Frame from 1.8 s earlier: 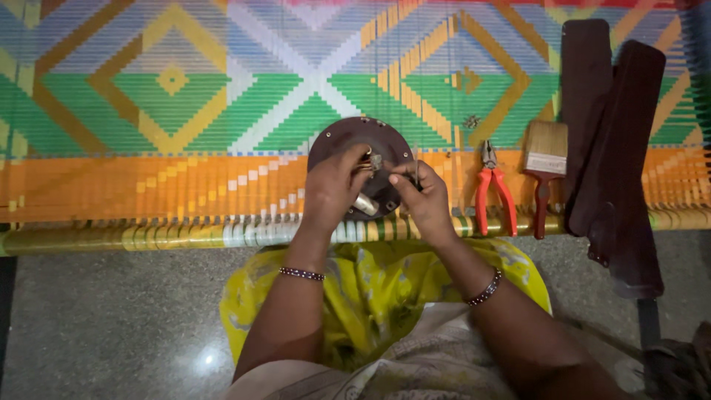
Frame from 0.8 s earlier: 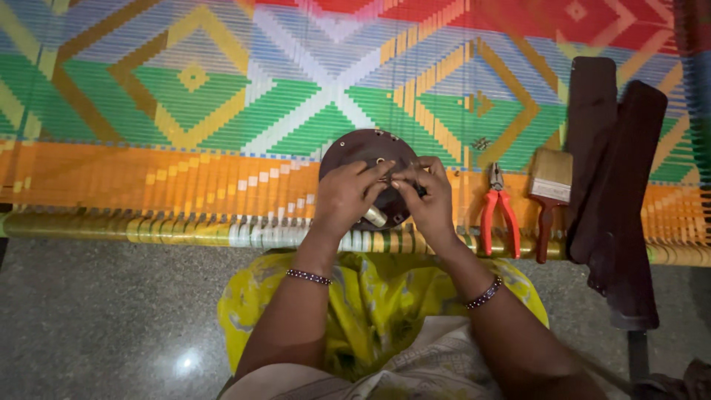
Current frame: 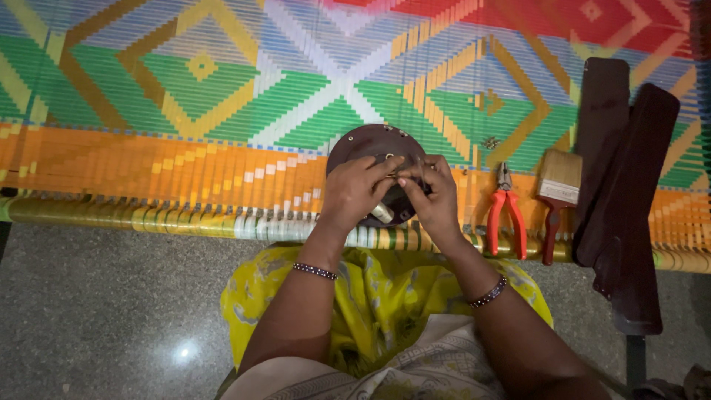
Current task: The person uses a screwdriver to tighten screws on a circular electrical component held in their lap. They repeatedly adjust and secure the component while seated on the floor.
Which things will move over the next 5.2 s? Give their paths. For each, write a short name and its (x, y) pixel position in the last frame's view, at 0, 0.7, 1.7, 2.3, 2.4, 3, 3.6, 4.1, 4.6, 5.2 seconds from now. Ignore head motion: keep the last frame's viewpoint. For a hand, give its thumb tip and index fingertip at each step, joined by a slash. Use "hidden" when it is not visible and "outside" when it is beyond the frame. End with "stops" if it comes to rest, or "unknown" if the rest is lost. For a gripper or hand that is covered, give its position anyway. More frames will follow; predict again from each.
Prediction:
black-handled screwdriver: (425, 186) (424, 185) (420, 182) (435, 189) (439, 192) (501, 159) (518, 193) (480, 189) (456, 192) (450, 180)
left hand: (393, 181)/(401, 159) (393, 181)/(401, 158) (391, 180)/(399, 158) (393, 181)/(398, 160) (395, 180)/(399, 159) (404, 172)/(408, 153) (407, 172)/(412, 152) stops
right hand: (402, 181)/(403, 175) (403, 180)/(404, 174) (398, 177)/(406, 169) (436, 202)/(441, 172) (439, 207)/(438, 185) (500, 175)/(493, 164) (505, 197)/(504, 189) (469, 194)/(490, 179) (464, 197)/(495, 169) (463, 187)/(468, 192)

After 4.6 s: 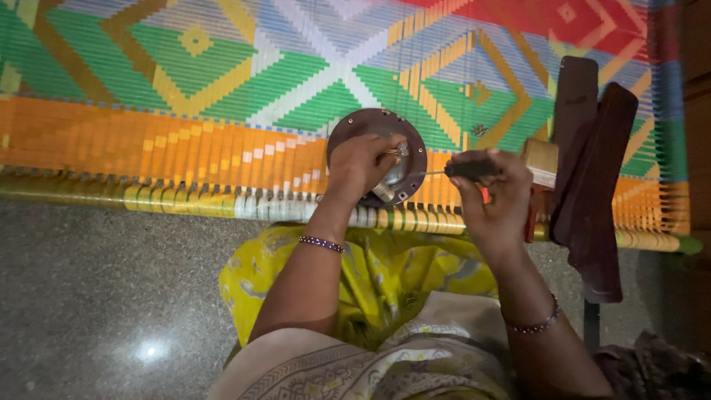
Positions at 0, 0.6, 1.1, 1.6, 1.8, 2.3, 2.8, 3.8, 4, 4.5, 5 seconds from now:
black-handled screwdriver: (450, 171) (440, 163) (438, 165) (434, 165) (434, 166) (434, 164) (434, 165) (430, 160) (438, 157) stops
right hand: (456, 177)/(489, 149) (451, 170)/(456, 174) (450, 170)/(454, 181) (446, 173)/(450, 181) (446, 173)/(451, 180) (447, 172)/(451, 178) (444, 169)/(449, 172) (424, 174)/(429, 152) (450, 165)/(458, 154) (459, 160)/(467, 158) (454, 160)/(462, 160)

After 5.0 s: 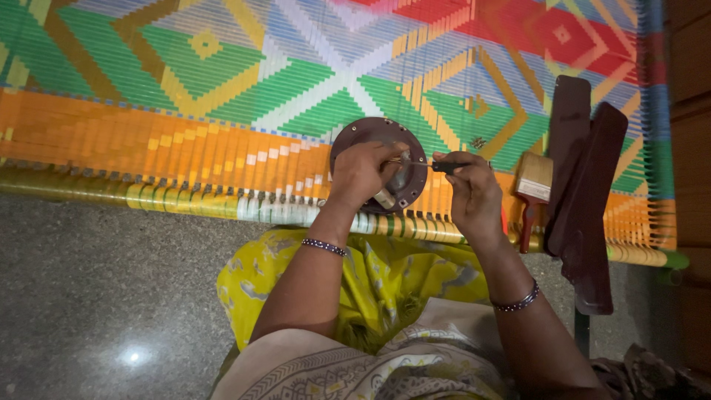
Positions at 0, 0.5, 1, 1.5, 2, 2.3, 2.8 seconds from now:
right hand: (450, 170)/(458, 170) (447, 172)/(452, 168) (429, 175)/(450, 160) (455, 171)/(453, 155) (457, 178)/(448, 170) (454, 178)/(453, 170) (454, 164)/(448, 158)

